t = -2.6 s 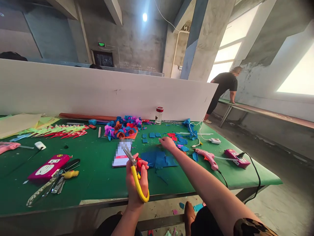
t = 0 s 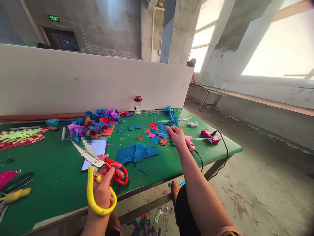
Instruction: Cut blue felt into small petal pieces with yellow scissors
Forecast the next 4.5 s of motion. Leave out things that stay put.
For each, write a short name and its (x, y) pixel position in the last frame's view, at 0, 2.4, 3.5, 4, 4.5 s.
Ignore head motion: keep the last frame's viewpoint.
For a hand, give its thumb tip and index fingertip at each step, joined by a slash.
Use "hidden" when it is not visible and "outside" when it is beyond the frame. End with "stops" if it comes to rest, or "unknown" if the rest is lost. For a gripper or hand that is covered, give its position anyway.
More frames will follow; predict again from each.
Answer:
scissors with yellow and red handles: (98, 167) (61, 179) (52, 181) stops
left hand: (118, 166)/(110, 156) (86, 165)/(81, 158) (139, 158)/(148, 153) (139, 126)/(137, 124) (140, 126)/(138, 123)
right hand: (166, 126)/(166, 132) (150, 142)/(151, 139) (150, 146)/(152, 151) (150, 155)/(151, 150) (150, 152)/(151, 148)

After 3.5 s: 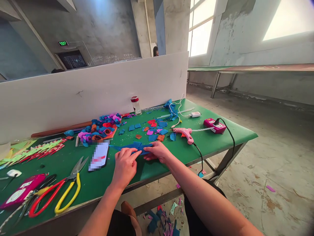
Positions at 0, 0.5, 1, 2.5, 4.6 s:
scissors with yellow and red handles: (67, 183) (67, 183) (67, 183) (67, 183) outside
large blue felt sheet: (133, 148) (134, 152) (136, 151) (139, 166) hidden
left hand: (132, 157)/(141, 151) (135, 126)/(134, 124) (138, 125)/(137, 122) (153, 184)/(157, 179) outside/(137, 235)
right hand: (142, 145)/(144, 149) (144, 153)/(146, 148) (144, 150)/(146, 146) (156, 174)/(160, 174) unknown

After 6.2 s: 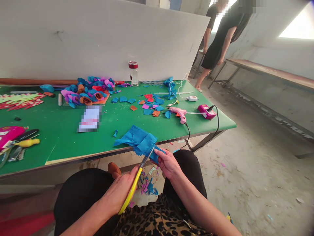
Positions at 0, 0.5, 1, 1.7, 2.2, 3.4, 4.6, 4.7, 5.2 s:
scissors with yellow and red handles: (140, 171) (140, 172) (142, 169) (141, 169) (136, 152) (133, 155) (148, 176) stops
large blue felt sheet: (139, 140) (138, 141) (137, 144) (136, 144) (130, 123) stops
small folded blue felt piece: hidden hidden hidden hidden (157, 154) (147, 161) (162, 154) stops
left hand: (136, 187)/(142, 173) (141, 180)/(140, 187) (142, 182)/(144, 177) (145, 175)/(141, 185) (141, 163)/(141, 162) (143, 160)/(135, 147) (144, 185)/(150, 163) (145, 186)/(150, 162) (146, 189)/(152, 164)
right hand: (154, 150)/(155, 151) (154, 150)/(155, 151) (154, 152)/(155, 154) (153, 152)/(154, 154) (155, 150)/(156, 151) (154, 153)/(147, 162) (159, 152)/(159, 151) stops

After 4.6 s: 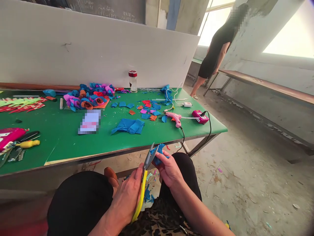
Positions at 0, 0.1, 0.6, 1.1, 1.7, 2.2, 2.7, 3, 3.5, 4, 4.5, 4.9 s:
scissors with yellow and red handles: (145, 173) (145, 173) (145, 173) (144, 175) (131, 165) (138, 163) (132, 157) (136, 161) (145, 172) stops
small folded blue felt piece: (158, 154) (158, 154) (158, 155) (159, 156) (155, 164) (147, 171) (148, 159) (159, 151) (160, 151) (160, 151) (159, 152) (159, 153)
left hand: (141, 185)/(147, 164) (142, 186)/(147, 163) (143, 189)/(148, 165) (141, 187)/(148, 171) (139, 176)/(138, 164) (145, 173)/(141, 157) (143, 161)/(135, 150) (140, 171)/(138, 156) (141, 185)/(146, 164) (142, 187)/(147, 165) (144, 187)/(148, 164) (143, 189)/(148, 168)
right hand: (155, 153)/(156, 152) (155, 153)/(156, 153) (156, 154)/(156, 153) (155, 155)/(155, 154) (150, 164)/(153, 165) (140, 177)/(144, 179) (146, 162)/(145, 162) (157, 152)/(157, 153) (157, 152)/(158, 152) (158, 152)/(158, 153) stops

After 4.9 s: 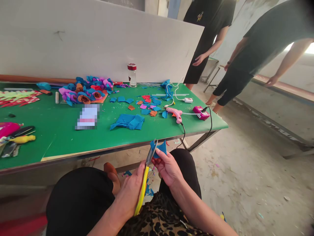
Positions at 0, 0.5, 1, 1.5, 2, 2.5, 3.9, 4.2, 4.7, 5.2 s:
scissors with yellow and red handles: (147, 168) (145, 172) (142, 178) (136, 160) (132, 159) (129, 162) (140, 174) stops
small folded blue felt piece: (159, 149) (158, 150) (157, 154) (148, 163) (145, 163) (146, 156) (154, 152) stops
left hand: (143, 184)/(148, 164) (141, 184)/(147, 166) (146, 187)/(147, 187) (143, 168)/(140, 153) (140, 167)/(137, 153) (135, 171)/(134, 155) (137, 188)/(142, 165) (137, 188)/(142, 166) (135, 188)/(142, 168) (138, 186)/(143, 169)
right hand: (156, 150)/(157, 150) (155, 151)/(156, 152) (154, 154)/(155, 154) (142, 167)/(143, 169) (139, 168)/(141, 168) (147, 154)/(147, 157) (153, 153)/(153, 152) stops

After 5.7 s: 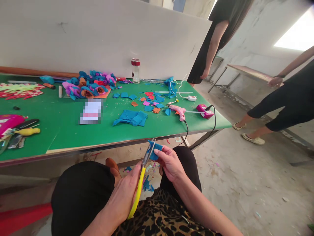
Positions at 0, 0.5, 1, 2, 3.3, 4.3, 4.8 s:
scissors with yellow and red handles: (143, 169) (138, 168) (140, 163) (137, 169) (142, 172) (132, 163) (136, 155)
small folded blue felt piece: (156, 151) (156, 152) (145, 170) (159, 148) (158, 151) (156, 154) (148, 163)
left hand: (142, 178)/(146, 165) (141, 175)/(142, 164) (141, 174)/(143, 155) (133, 179)/(138, 159) (133, 183)/(142, 164) (137, 171)/(137, 156) (145, 164)/(141, 148)
right hand: (154, 150)/(154, 151) (154, 151)/(154, 151) (141, 178)/(146, 177) (157, 146)/(158, 147) (156, 149)/(156, 150) (154, 152)/(155, 152) (144, 162)/(146, 163)

